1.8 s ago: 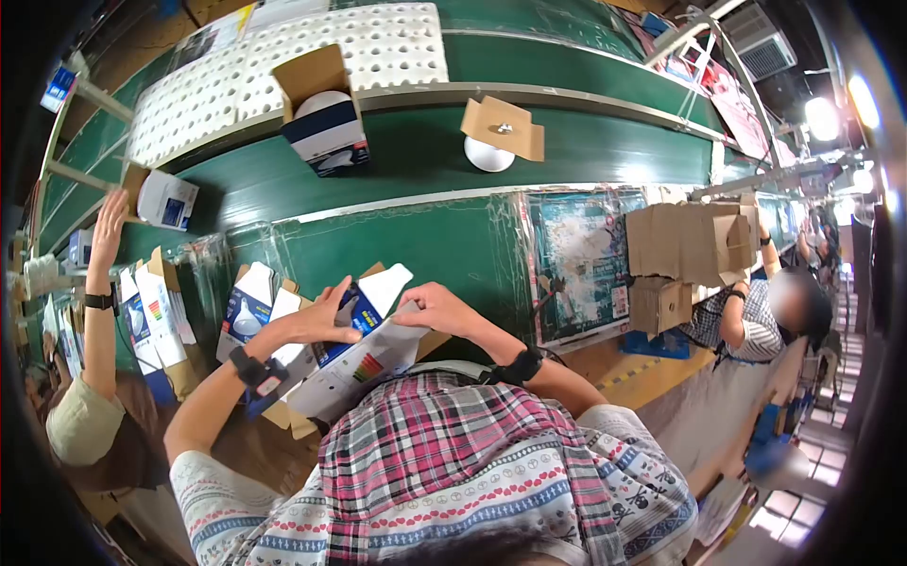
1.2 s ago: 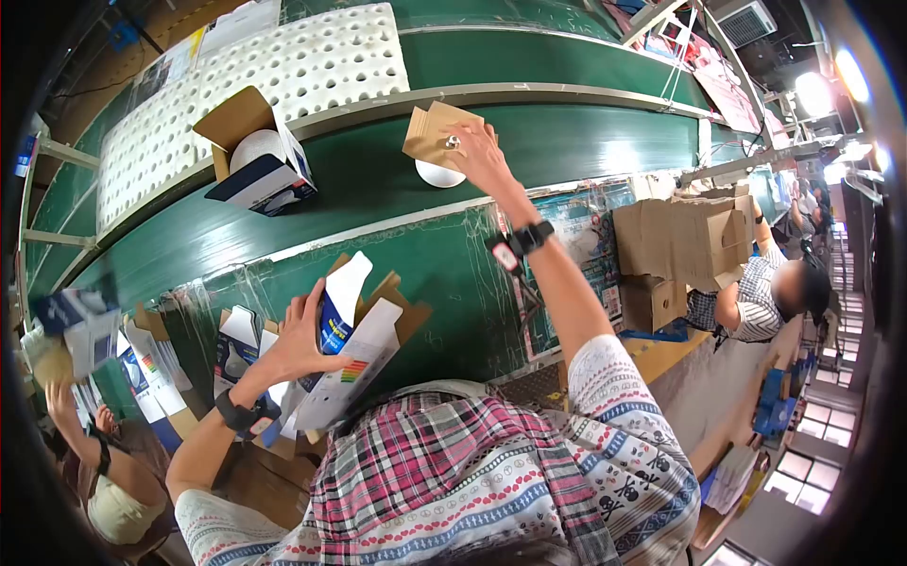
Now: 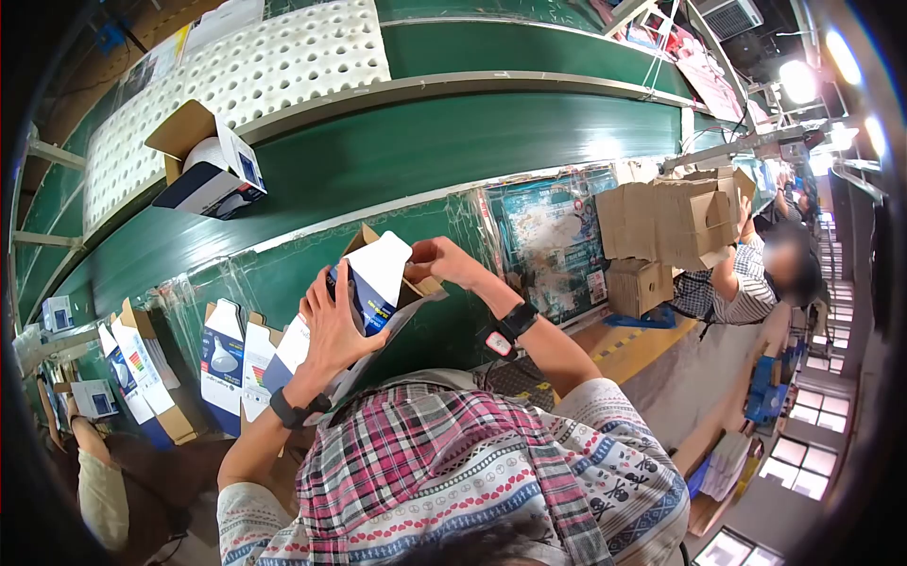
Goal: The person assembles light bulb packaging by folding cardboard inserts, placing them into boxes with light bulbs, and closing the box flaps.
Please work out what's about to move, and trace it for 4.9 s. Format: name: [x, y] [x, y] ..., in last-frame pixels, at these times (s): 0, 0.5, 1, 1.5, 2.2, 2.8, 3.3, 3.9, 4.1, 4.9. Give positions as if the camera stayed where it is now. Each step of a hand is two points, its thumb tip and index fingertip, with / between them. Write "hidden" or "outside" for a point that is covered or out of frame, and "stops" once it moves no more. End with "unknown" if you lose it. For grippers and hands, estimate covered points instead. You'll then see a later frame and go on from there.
blue and white bulb box: [351, 308] [373, 321] [348, 271] [368, 277] [363, 280] [359, 291] [368, 305] [371, 301] [377, 296] [372, 281]
white bulb with cardboard insert: [401, 283] hidden hidden hidden hidden hidden hidden hidden hidden [377, 268]
left hand: [382, 332]/[343, 263] [415, 345]/[392, 268] [390, 266]/[332, 217] [353, 219]/[326, 201] [322, 213]/[327, 209] [346, 227]/[341, 222] [349, 236]/[350, 244] [328, 243]/[328, 234] [318, 292]/[318, 283] [397, 313]/[398, 300]
right hand: [408, 273]/[400, 265] [408, 290]/[391, 286] [427, 207]/[399, 218] [407, 182]/[383, 201] [394, 200]/[374, 215] [382, 223]/[376, 214] [362, 249]/[387, 253] [374, 238]/[383, 246] [387, 224]/[393, 230] [418, 279]/[410, 284]

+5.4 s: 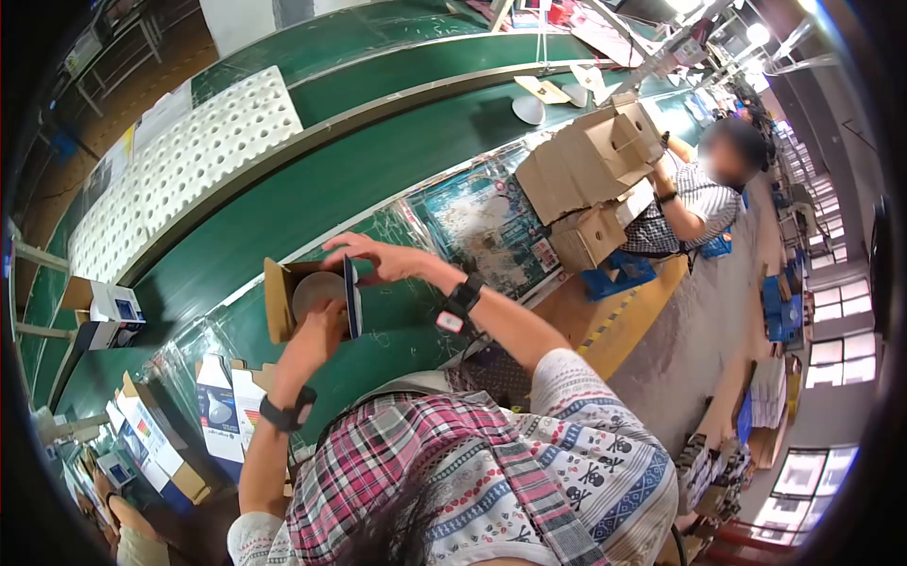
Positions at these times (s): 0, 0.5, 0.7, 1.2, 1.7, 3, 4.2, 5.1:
blue and white bulb box: [312, 300] [220, 328] [188, 281] [154, 240] stops
blue and white bulb box: [231, 410] [231, 410] [241, 415] [242, 414] [227, 403] [324, 349] [313, 313] [334, 324]
white bulb with cardboard insert: [317, 294] [260, 315] [218, 261] [174, 219] [174, 219] hidden hidden hidden
white bulb with cardboard insert: [533, 103] [533, 103] [533, 103] [533, 103] [533, 103] [533, 103] [385, 255] [390, 287]
left hand: [341, 325]/[342, 311] [225, 384]/[196, 376] [234, 409]/[196, 400] [225, 409]/[198, 402] [199, 373]/[188, 367] [325, 355]/[294, 291] [350, 331]/[313, 257] [375, 340]/[342, 276]
right hand: [360, 290]/[333, 265] [307, 265]/[296, 269] [260, 199]/[260, 208] [228, 219]/[218, 204] [255, 351]/[254, 340] [452, 143]/[446, 141] [404, 217]/[400, 222] [391, 268]/[389, 270]

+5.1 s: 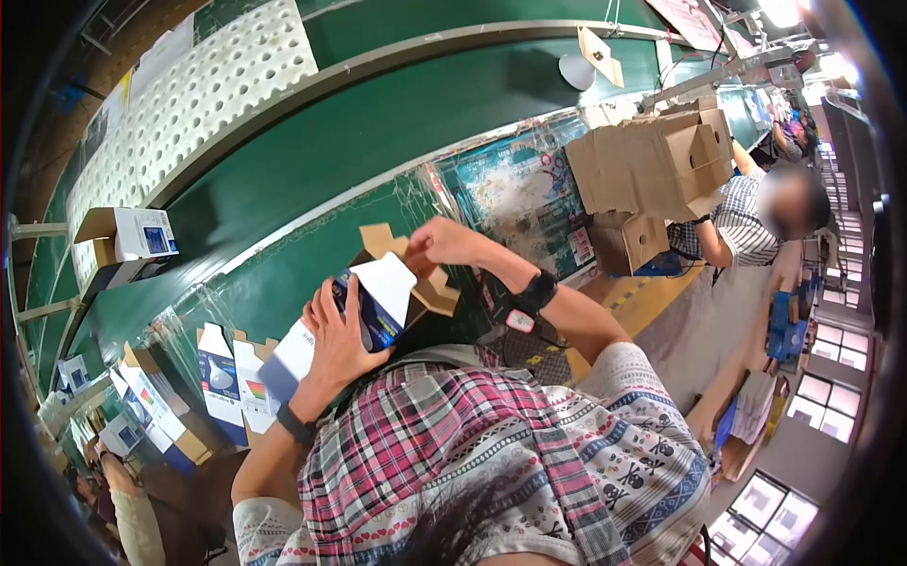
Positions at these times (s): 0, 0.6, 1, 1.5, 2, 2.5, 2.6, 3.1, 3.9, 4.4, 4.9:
blue and white bulb box: [340, 325] [338, 298] [345, 288] [351, 282] [326, 249] [330, 263] [325, 262] [274, 276] [280, 301] [289, 305] [254, 323]
white bulb with cardboard insert: [407, 272] [397, 247] [396, 245] hidden hidden hidden hidden hidden hidden hidden hidden
left hand: [385, 345]/[352, 276] [378, 313]/[350, 251] [380, 311]/[350, 246] [396, 311]/[367, 250] [362, 264]/[299, 226] [332, 228]/[282, 208] [314, 214]/[281, 199] [282, 208]/[290, 203] [291, 209]/[300, 229] [267, 233]/[277, 233] [290, 324]/[291, 307]
right hand: [410, 263]/[407, 262] [402, 234]/[397, 235] [399, 235]/[391, 236] [399, 252]/[384, 255] [412, 168]/[399, 175] [376, 174]/[358, 203] [364, 170]/[351, 201] [345, 180]/[330, 195] [317, 230]/[338, 228] [316, 224]/[328, 225] [329, 207]/[327, 221]

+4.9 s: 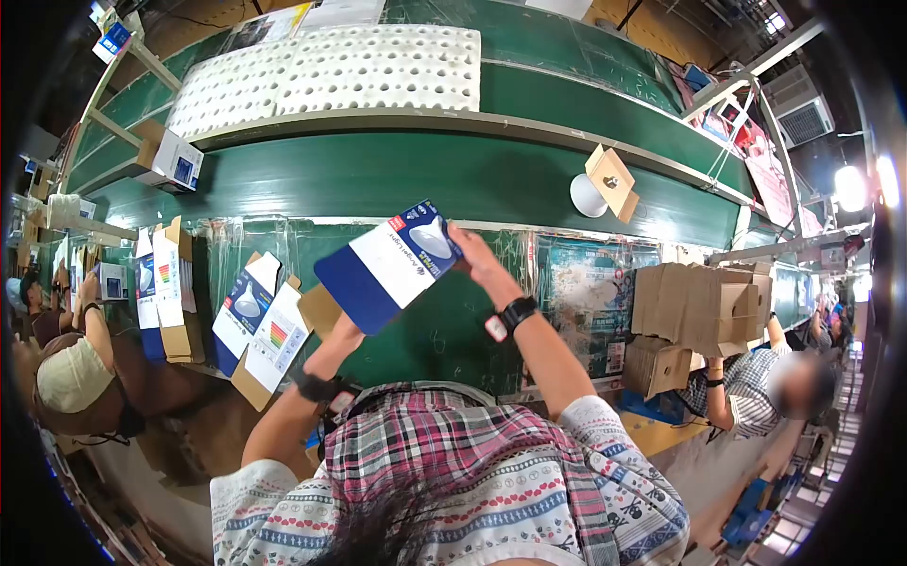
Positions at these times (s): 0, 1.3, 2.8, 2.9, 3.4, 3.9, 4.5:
blue and white bulb box: [387, 266] [354, 122] stops
blue and white bulb box: [264, 325] [267, 320] [363, 330] [362, 297] [358, 259] [359, 268] [357, 272]
white bulb with cardboard insert: [597, 191] [597, 191] [597, 191] [523, 184] [476, 216] [457, 235] [439, 203]
left hand: [382, 292]/[388, 280] [266, 306]/[235, 281] [358, 342]/[355, 267] [360, 320]/[355, 241] [377, 288]/[368, 217] [378, 294]/[368, 225] [373, 286]/[355, 221]
right hand: [450, 224]/[437, 235] [417, 245]/[409, 247] [482, 231]/[481, 227] [525, 184]/[526, 174] [511, 191]/[511, 187] [460, 228]/[465, 217] [440, 196]/[455, 191]

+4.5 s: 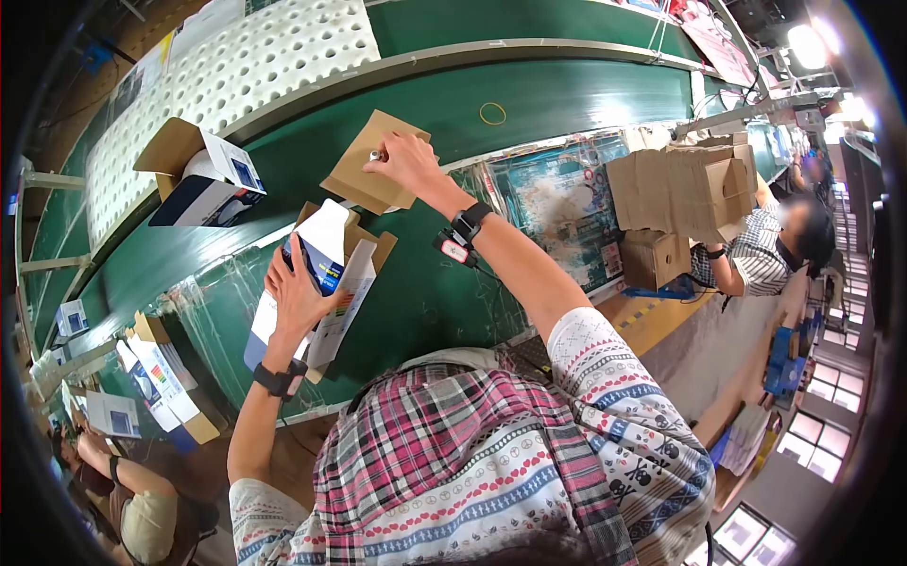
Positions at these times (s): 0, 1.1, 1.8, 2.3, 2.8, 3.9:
blue and white bulb box: [315, 290] [311, 294] [318, 289] [324, 296] [325, 301] [331, 306]
white bulb with cardboard insert: [376, 164] [378, 180] [383, 237] [392, 245] [403, 259] [404, 247]
left hand: [339, 291]/[292, 235] [331, 295]/[281, 244] [350, 302]/[321, 231] [361, 306]/[330, 242] [363, 315]/[336, 252] [368, 320]/[346, 256]
right hand: [368, 168]/[383, 155] [387, 176]/[389, 163] [407, 232]/[394, 225] [408, 246]/[404, 239] [419, 254]/[414, 243] [416, 255]/[412, 250]

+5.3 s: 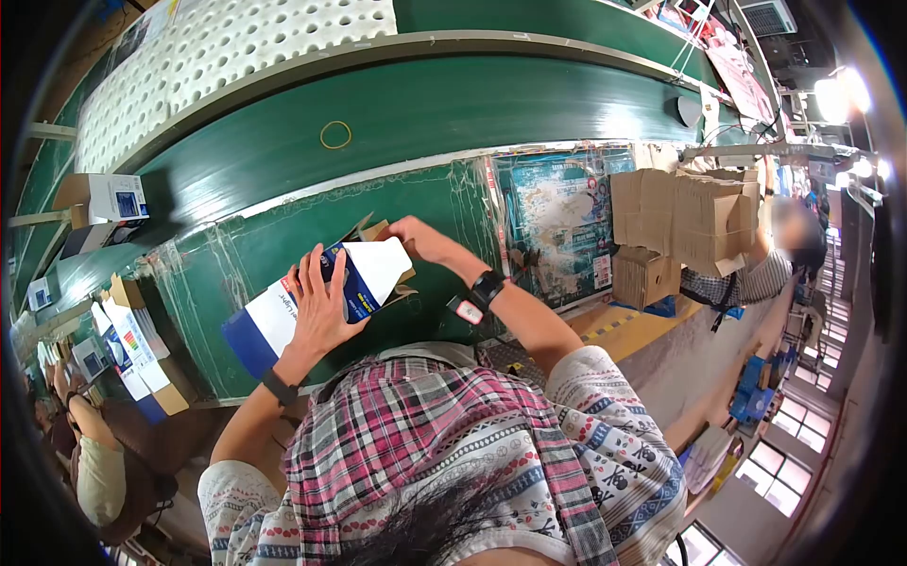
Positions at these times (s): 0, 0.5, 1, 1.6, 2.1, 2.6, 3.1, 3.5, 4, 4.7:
blue and white bulb box: [320, 304] [331, 295] [349, 265] [343, 247] [351, 251] [360, 263] [356, 264] [357, 257] [377, 252] [382, 245]
white bulb with cardboard insert: [385, 248] hidden hidden hidden hidden hidden hidden [357, 262] [374, 256] [381, 254]
left hand: [363, 316]/[342, 253] [375, 301]/[345, 238] [383, 243]/[313, 196] [329, 189]/[299, 164] [324, 176]/[325, 163] [323, 172]/[327, 191] [300, 179]/[312, 180] [273, 246]/[299, 224] [332, 252]/[317, 224] [384, 275]/[373, 268]
right hand: [387, 246]/[377, 250] [367, 257]/[355, 253] [422, 184]/[385, 183] [382, 148]/[364, 170] [368, 161]/[369, 143] [352, 198]/[364, 195] [346, 189]/[353, 193] [357, 167]/[367, 182] [414, 190]/[413, 168] [395, 227]/[394, 197]

